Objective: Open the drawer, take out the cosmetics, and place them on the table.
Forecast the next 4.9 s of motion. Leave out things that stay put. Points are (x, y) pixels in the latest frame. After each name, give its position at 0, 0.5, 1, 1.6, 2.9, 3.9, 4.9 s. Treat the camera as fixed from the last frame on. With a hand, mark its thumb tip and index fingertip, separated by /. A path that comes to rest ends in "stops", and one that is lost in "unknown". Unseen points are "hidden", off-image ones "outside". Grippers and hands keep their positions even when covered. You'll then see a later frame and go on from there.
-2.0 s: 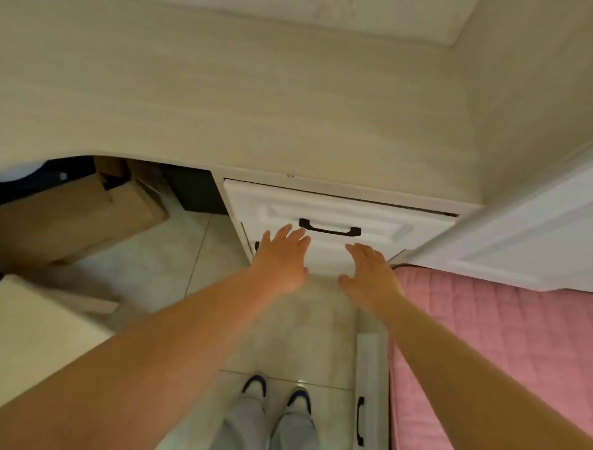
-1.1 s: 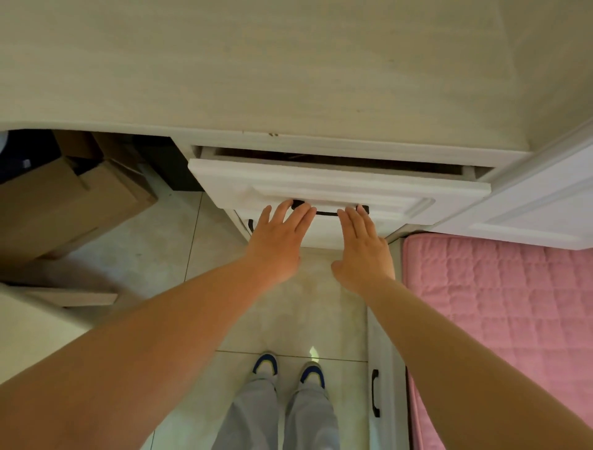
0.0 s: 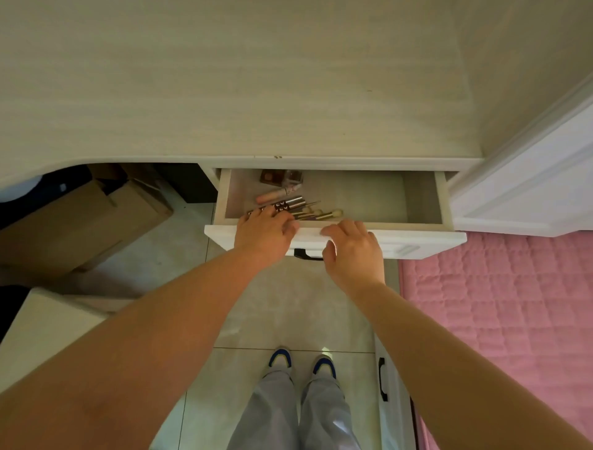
white drawer with black handle: (334, 232) (334, 272) (333, 297) (331, 324) (322, 313) stops
bunch of lip gloss tubes: (281, 200) (281, 200) (281, 200) (281, 200) (281, 277) (288, 261) (198, 78)
bunch of gray and gold makeup brushes: (315, 214) (315, 214) (315, 214) (315, 214) (292, 300) (331, 281) (256, 74)
left hand: (291, 217)/(290, 216) (293, 260)/(287, 260) (289, 277)/(281, 287) (284, 304)/(276, 312) (274, 286)/(268, 265) (288, 279)/(282, 272) (194, 88)/(188, 88)
right hand: (332, 243)/(324, 239) (338, 262)/(340, 260) (336, 292)/(333, 286) (320, 315)/(334, 316) (303, 298)/(293, 282) (308, 282)/(312, 275) (239, 68)/(267, 96)

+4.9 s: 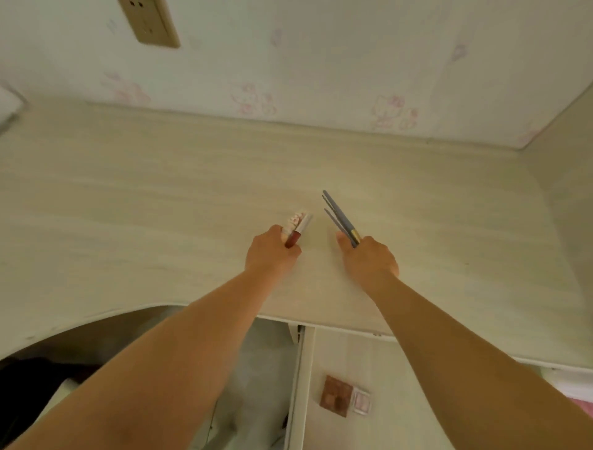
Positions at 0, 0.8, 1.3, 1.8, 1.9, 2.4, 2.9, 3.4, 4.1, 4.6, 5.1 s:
bunch of lip gloss tubes: (296, 230) (301, 210) (283, 223) stops
bunch of gray and gold makeup brushes: (350, 230) (346, 210) (350, 214) stops
brown square eyeshadow palette: (336, 395) (336, 395) (336, 395) (336, 395) (336, 395) (343, 397) (355, 404) (354, 411) (371, 376) (344, 256) (363, 254)
small clear eyeshadow case: (361, 402) (361, 402) (361, 402) (361, 402) (353, 408) hidden hidden hidden hidden (328, 264) (329, 248)
left hand: (293, 244)/(285, 239) (317, 224)/(290, 184) (309, 316)/(308, 283) (325, 407)/(300, 359) (320, 404)/(300, 359) (319, 404)/(301, 359) (318, 404)/(300, 359) (317, 405)/(301, 359) (302, 380)/(289, 339) (278, 276)/(278, 248) (293, 270)/(286, 238)
right hand: (342, 233)/(359, 254) (332, 209)/(347, 190) (360, 301)/(360, 282) (355, 411)/(356, 385) (341, 409)/(349, 376) (338, 407)/(349, 377) (342, 408)/(363, 382) (347, 405)/(365, 396) (369, 370)/(374, 357) (336, 248)/(343, 251) (360, 243)/(372, 246)

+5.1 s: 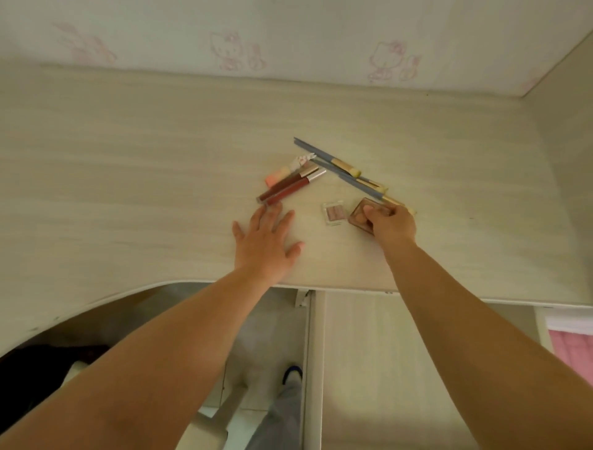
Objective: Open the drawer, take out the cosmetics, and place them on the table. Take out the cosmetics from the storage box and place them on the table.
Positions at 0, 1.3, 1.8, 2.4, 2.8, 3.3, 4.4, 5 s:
white drawer with black handle: (408, 408) outside outside (428, 398) (424, 352) (426, 331) (420, 306) (418, 319)
brown square eyeshadow palette: (369, 216) (371, 228) stops
left hand: (300, 238)/(290, 205) outside outside outside/(400, 436) (411, 353)/(407, 338) (399, 341)/(419, 285) (395, 309)/(424, 265) (434, 347)/(454, 307)
right hand: (366, 205)/(377, 208) outside outside (469, 447)/(467, 431) (452, 387)/(456, 371) (445, 335)/(454, 280) (443, 321)/(447, 264) (484, 357)/(493, 318)

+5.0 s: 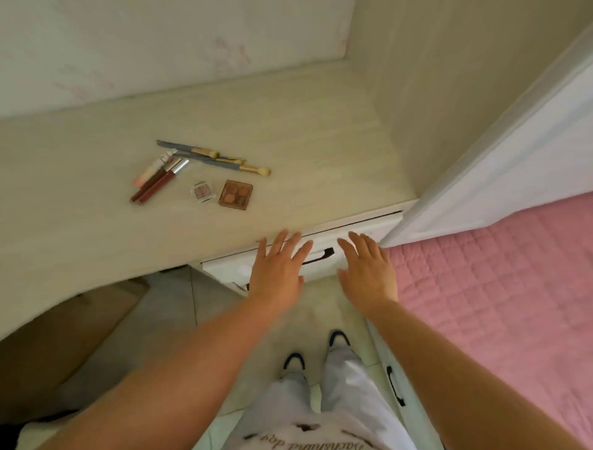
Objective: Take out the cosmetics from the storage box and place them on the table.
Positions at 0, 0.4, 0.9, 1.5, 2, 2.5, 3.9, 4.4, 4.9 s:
left hand: (304, 269)/(309, 233) (382, 323)/(402, 286) outside outside outside outside outside outside outside
right hand: (339, 263)/(340, 232) (423, 329)/(441, 295) outside outside outside outside outside outside outside

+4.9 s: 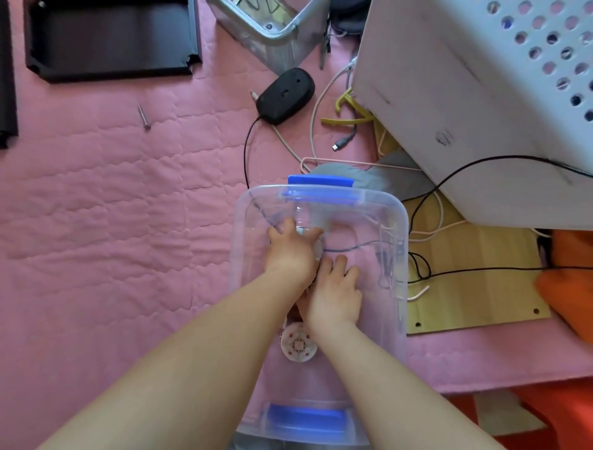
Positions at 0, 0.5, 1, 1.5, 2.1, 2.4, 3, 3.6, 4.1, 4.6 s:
round mirrored compact: (306, 243) (306, 247) (306, 261) (148, 376) hidden hidden hidden hidden hidden hidden
round blue patterned compact: hidden (319, 286) (337, 322) (260, 388) hidden hidden hidden hidden hidden hidden
left hand: (314, 253)/(320, 227) (313, 258)/(321, 240) (320, 292)/(329, 245) (212, 417)/(179, 304) unknown
right hand: (307, 284)/(324, 263) (305, 301)/(319, 268) (310, 328)/(327, 300) (217, 435)/(237, 329) unknown

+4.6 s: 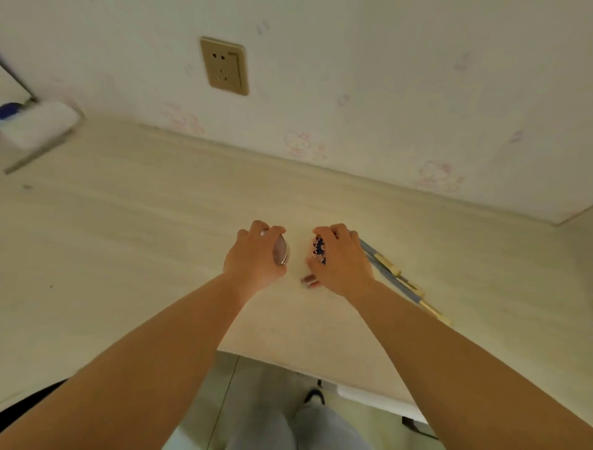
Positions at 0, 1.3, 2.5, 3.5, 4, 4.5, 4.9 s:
round blue patterned compact: (322, 250) (317, 219) hidden hidden hidden hidden hidden
left hand: (280, 263)/(283, 226) (313, 219)/(321, 192) outside unknown
right hand: (309, 254)/(315, 227) (320, 216)/(330, 197) outside unknown

